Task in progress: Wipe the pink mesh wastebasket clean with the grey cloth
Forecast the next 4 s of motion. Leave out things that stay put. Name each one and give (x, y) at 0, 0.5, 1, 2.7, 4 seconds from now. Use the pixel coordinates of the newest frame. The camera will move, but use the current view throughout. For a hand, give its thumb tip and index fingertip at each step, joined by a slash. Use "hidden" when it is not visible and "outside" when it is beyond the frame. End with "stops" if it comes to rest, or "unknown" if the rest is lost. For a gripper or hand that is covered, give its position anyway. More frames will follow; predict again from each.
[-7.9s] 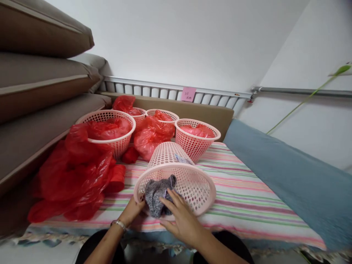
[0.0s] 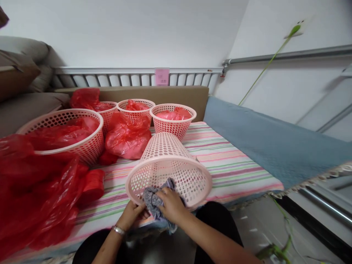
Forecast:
grey cloth: (161, 202) (163, 170) (165, 193) hidden (161, 204)
left hand: (148, 200)/(147, 211) (144, 203)/(142, 210) (154, 209)/(155, 214) (152, 203)/(152, 215) (149, 206)/(150, 212)
right hand: (159, 203)/(156, 196) (158, 161)/(158, 151) (165, 198)/(162, 191) unknown

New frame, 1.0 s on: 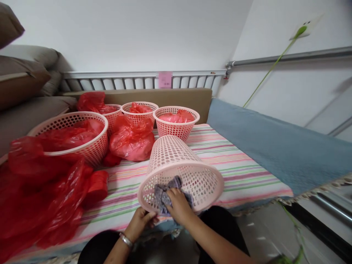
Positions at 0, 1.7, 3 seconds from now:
pink mesh wastebasket: (178, 174) (176, 175) (171, 172)
grey cloth: (169, 196) hidden (164, 207)

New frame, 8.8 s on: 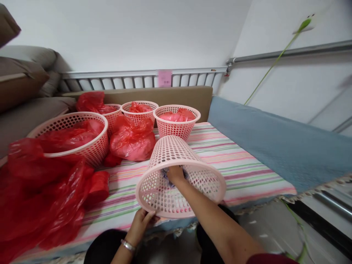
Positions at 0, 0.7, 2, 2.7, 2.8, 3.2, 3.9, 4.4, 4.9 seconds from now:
pink mesh wastebasket: (179, 177) (177, 177) (177, 177) (177, 177) (177, 177) (174, 176) (173, 178) (168, 185) (170, 184)
grey cloth: (173, 175) (174, 174) (172, 174) (170, 180) (170, 178) (169, 175) (168, 209) (165, 200) (165, 181)
left hand: (156, 209)/(156, 214) (150, 205)/(148, 210) (154, 207)/(153, 214) (152, 206)/(151, 212) (151, 206)/(150, 211) (150, 205)/(148, 212) (152, 214)/(150, 218) (148, 226)/(143, 230) (148, 223)/(146, 229)
right hand: (169, 173)/(168, 166) (170, 161)/(168, 155) (165, 164)/(165, 155) (168, 180)/(165, 170) (167, 175)/(166, 166) (166, 174)/(166, 162) (168, 215)/(163, 204) (159, 215)/(158, 201) (159, 167)/(158, 162)

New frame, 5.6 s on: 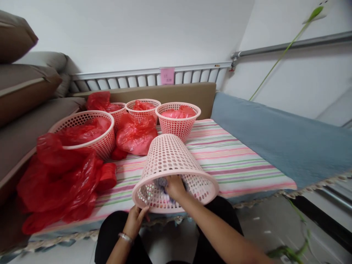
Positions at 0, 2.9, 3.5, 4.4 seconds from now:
grey cloth: (170, 186) (166, 197) (165, 169) (166, 169)
right hand: (167, 184)/(163, 175) (167, 209)/(161, 199) (158, 157)/(157, 153) (159, 157)/(158, 152)

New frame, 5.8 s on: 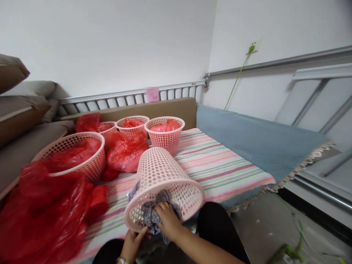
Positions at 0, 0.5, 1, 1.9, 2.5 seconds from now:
grey cloth: (158, 213) (159, 201) (160, 192) (162, 204) (165, 214)

